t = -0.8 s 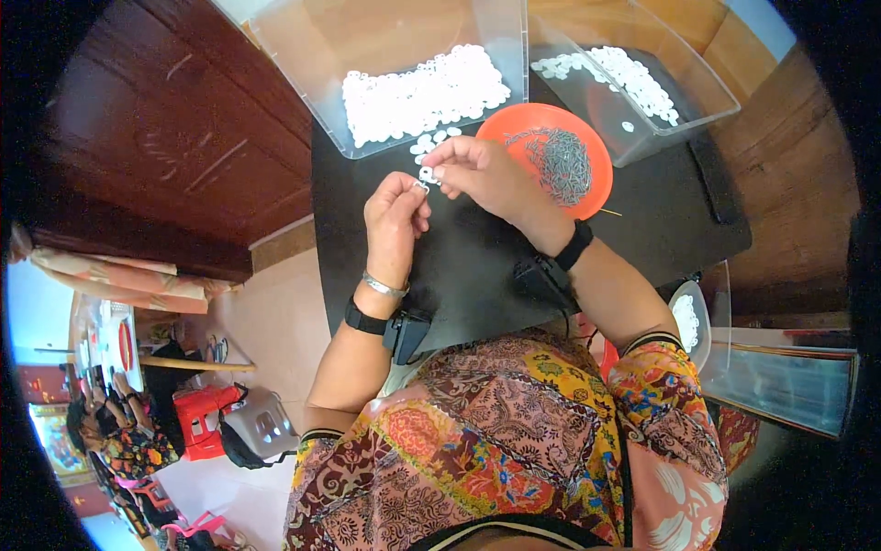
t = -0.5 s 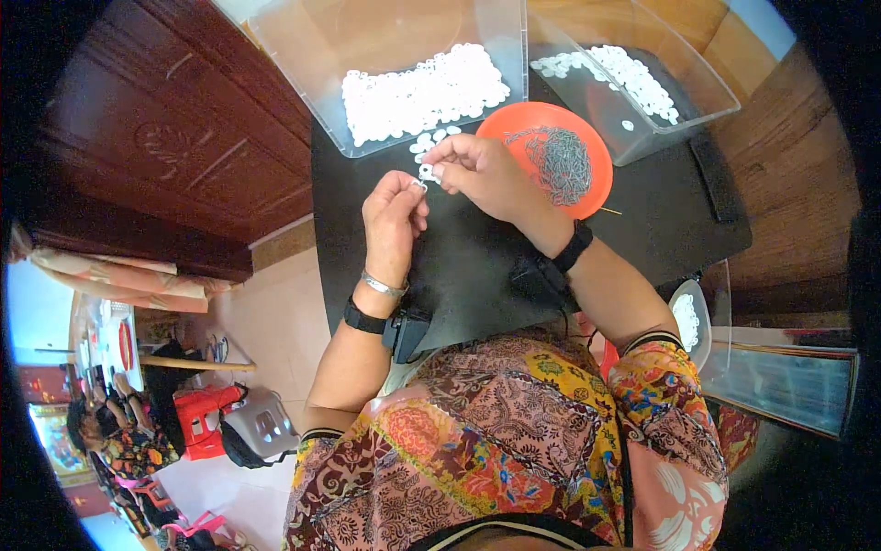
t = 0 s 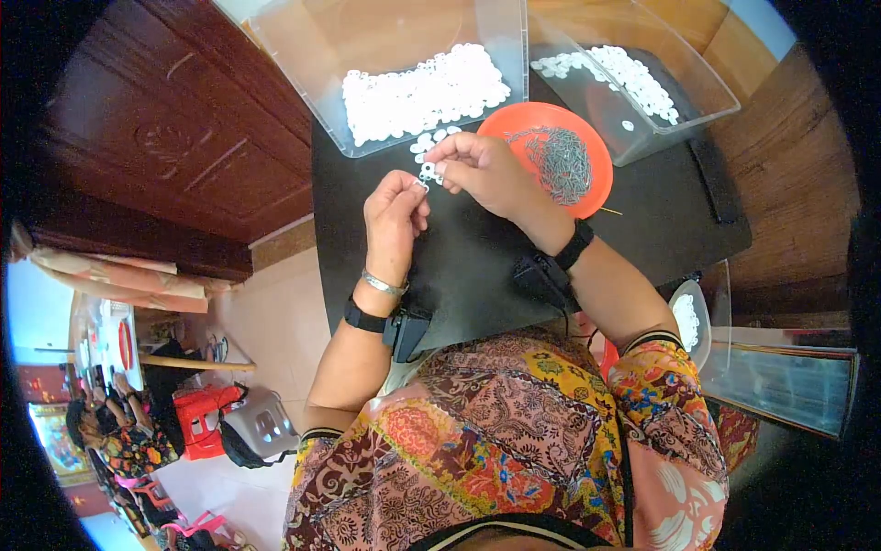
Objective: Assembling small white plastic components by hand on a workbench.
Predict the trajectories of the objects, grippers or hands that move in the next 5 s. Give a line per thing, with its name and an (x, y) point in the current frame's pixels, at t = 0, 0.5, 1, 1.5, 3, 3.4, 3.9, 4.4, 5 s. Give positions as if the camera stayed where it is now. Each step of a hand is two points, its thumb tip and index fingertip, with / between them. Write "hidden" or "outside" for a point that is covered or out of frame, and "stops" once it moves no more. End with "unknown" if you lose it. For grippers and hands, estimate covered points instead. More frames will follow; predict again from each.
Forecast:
white oval plastic piece: (429, 171) (427, 174) (423, 178) (423, 183) (425, 188) (427, 191) (426, 191) (419, 188) (427, 167)
left hand: (416, 186)/(420, 193) (419, 187)/(423, 198) (418, 184)/(424, 194) (410, 178)/(427, 189) (409, 183)/(426, 190) (411, 188)/(429, 197) (409, 186)/(427, 195) (404, 182)/(419, 196) (398, 181)/(412, 197)
right hand: (438, 167)/(427, 162) (439, 171)/(429, 166) (434, 179)/(425, 174) (435, 196)/(419, 171) (428, 200)/(417, 178) (428, 202)/(420, 183) (426, 205)/(418, 186) (425, 201)/(420, 178) (435, 179)/(433, 155)

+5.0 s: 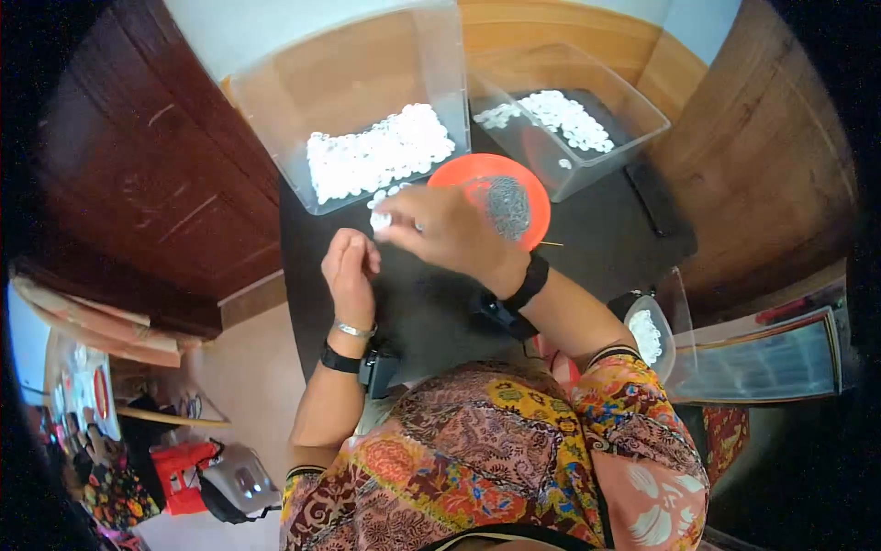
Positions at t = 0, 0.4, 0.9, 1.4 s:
left hand: (356, 235)/(369, 249) (354, 228)/(367, 242) (336, 221)/(350, 232) (331, 220)/(342, 229)
right hand: (387, 231)/(384, 210) (565, 66)/(568, 50) (437, 213)/(434, 209) (390, 221)/(392, 217)

